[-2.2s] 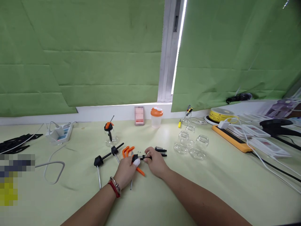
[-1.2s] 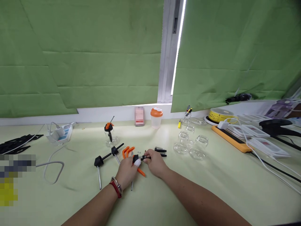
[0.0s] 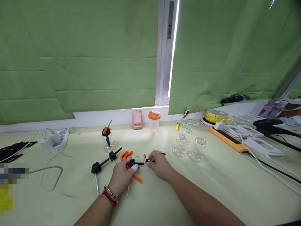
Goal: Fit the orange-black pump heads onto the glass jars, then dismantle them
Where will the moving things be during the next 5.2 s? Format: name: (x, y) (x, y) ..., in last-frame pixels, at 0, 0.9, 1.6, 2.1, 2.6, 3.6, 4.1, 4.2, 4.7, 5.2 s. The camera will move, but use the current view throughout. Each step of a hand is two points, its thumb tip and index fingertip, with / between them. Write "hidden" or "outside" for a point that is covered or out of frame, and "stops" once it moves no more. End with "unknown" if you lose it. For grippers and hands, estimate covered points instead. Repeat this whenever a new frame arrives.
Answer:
black pump head with metal spout: (132, 163) (133, 164) (133, 163) (133, 164) (128, 159) (127, 158) (137, 165) (137, 167) (139, 179) (143, 200)
black pump tube: (150, 161) (159, 158) (161, 166) (157, 163) (155, 158) (161, 160) stops
orange pump lever: (136, 177) (135, 180) (136, 180) (135, 181) (133, 173) (132, 173) (135, 182) (134, 186) (129, 198) (127, 213)
left hand: (136, 164)/(134, 167) (137, 167)/(135, 168) (137, 166)/(135, 168) (137, 167)/(135, 167) (133, 161)/(131, 162) (133, 160)/(132, 158) (140, 172)/(141, 169) (141, 176)/(141, 176) (139, 189)/(136, 189) (139, 224)/(144, 209)
right hand: (148, 163)/(148, 161) (162, 157)/(164, 159) (162, 166)/(162, 162) (159, 167)/(160, 164) (152, 160)/(152, 149) (140, 165)/(139, 154) (142, 167)/(145, 172) (142, 170)/(145, 173) (141, 168)/(147, 177) (142, 184)/(145, 186)

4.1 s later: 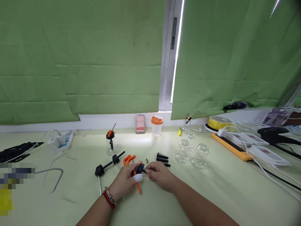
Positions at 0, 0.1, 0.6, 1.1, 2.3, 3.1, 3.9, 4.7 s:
black pump head with metal spout: (140, 168) (141, 171) (142, 182) (145, 204) (139, 168) (148, 158) (146, 161) (145, 163)
orange pump lever: (138, 186) (138, 189) (133, 201) (131, 217) (133, 186) (119, 158) (120, 161) (123, 163)
left hand: (143, 176)/(145, 173) (145, 179)/(145, 180) (143, 193)/(140, 192) outside/(147, 214) (142, 176)/(144, 176) (123, 158)/(118, 156) (119, 161)/(120, 163) (120, 163)/(121, 167)
right hand: (145, 171)/(148, 176) (145, 174)/(149, 177) (145, 172)/(150, 182) (145, 188)/(149, 190) (142, 172)/(139, 166) (151, 158)/(149, 155) (148, 161)/(146, 158) (148, 162)/(146, 158)

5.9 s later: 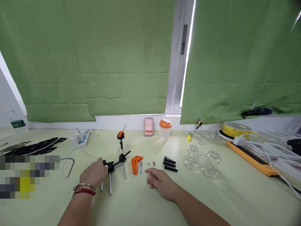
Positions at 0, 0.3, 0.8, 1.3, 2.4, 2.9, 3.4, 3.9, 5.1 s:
orange-black pump head with metal spout: (121, 136) (121, 136) (121, 136) (120, 130) (139, 165) (139, 165) (138, 164) (133, 160) (134, 163)
clear glass jar: (123, 148) (123, 148) (123, 148) (123, 140) (136, 194) (135, 193) (134, 191) (133, 184) (150, 166)
black pump tube: (122, 146) (122, 146) hidden hidden (136, 192) (135, 191) (134, 190) (133, 182) (150, 167)
left hand: (106, 168)/(104, 166) (111, 164)/(109, 160) (121, 145)/(115, 135) (123, 134)/(121, 125) (143, 162)/(146, 163) (142, 161)/(145, 162) (141, 161)/(143, 161) (136, 156)/(138, 156) (141, 155)/(140, 161)
right hand: (149, 176)/(145, 173) (149, 176)/(145, 175) (149, 177)/(145, 175) (148, 177)/(145, 175) (160, 160)/(161, 172) (159, 161)/(160, 167) (158, 163)/(158, 164) (158, 167)/(154, 170) (157, 171)/(155, 158)

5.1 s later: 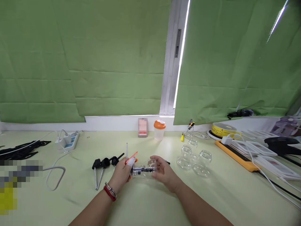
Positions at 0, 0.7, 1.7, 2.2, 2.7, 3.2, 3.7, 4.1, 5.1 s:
orange-black pump head with metal spout: (128, 167) (128, 167) (127, 166) (128, 167) (127, 167) (127, 166) (120, 162) (120, 162) (125, 165)
clear glass jar: (145, 169) (144, 172) (144, 166) (145, 171) (144, 169) (145, 169) (156, 160) (180, 164) (189, 164)
black pump tube: (145, 170) (145, 170) (144, 166) (145, 170) (144, 169) (143, 167) (137, 160) (137, 160) (140, 166)
left hand: (135, 158)/(135, 165) (135, 159)/(132, 165) (134, 156)/(134, 163) (135, 158)/(135, 163) (134, 157)/(135, 162) (132, 156)/(132, 163) (125, 153)/(123, 161) (125, 154)/(122, 162) (130, 157)/(127, 164)
right hand: (152, 174)/(150, 160) (154, 165)/(150, 158) (155, 170)/(152, 154) (154, 167)/(150, 160) (152, 177)/(150, 159) (151, 179)/(150, 159) (166, 168)/(159, 151) (178, 174)/(186, 161) (189, 172)/(197, 160)

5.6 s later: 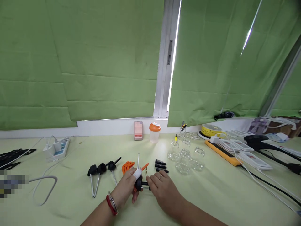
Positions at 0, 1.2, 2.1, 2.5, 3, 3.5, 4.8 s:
orange-black pump head with metal spout: (138, 182) (139, 174) (139, 174) (138, 174) (138, 174) (128, 164) (144, 182)
black pump tube: (147, 184) (149, 175) (149, 173) (149, 173) (150, 174) (154, 171) (158, 172)
left hand: (140, 167)/(142, 177) (146, 175)/(143, 180) (145, 175)/(143, 180) (146, 175)/(143, 180) (145, 175)/(142, 179) (135, 165)/(133, 168) (147, 187)/(149, 179)
right hand: (153, 186)/(143, 178) (150, 177)/(148, 171) (148, 176)/(148, 173) (148, 176)/(148, 174) (149, 176)/(148, 173) (152, 171)/(150, 169) (162, 167)/(163, 169)

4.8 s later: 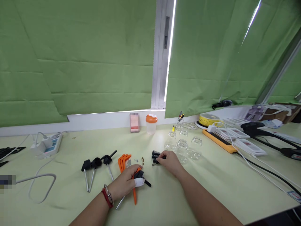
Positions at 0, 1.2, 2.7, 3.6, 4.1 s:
orange-black pump head with metal spout: (139, 175) (151, 181) (147, 180) stops
left hand: (143, 180)/(145, 171) (158, 189)/(154, 184) (152, 189)/(149, 184) (151, 190)/(150, 185) (151, 191)/(152, 182)
right hand: (159, 158)/(160, 161) (158, 166)/(160, 165) (156, 166)/(153, 158) (152, 156)/(156, 147) (152, 153)/(154, 147)

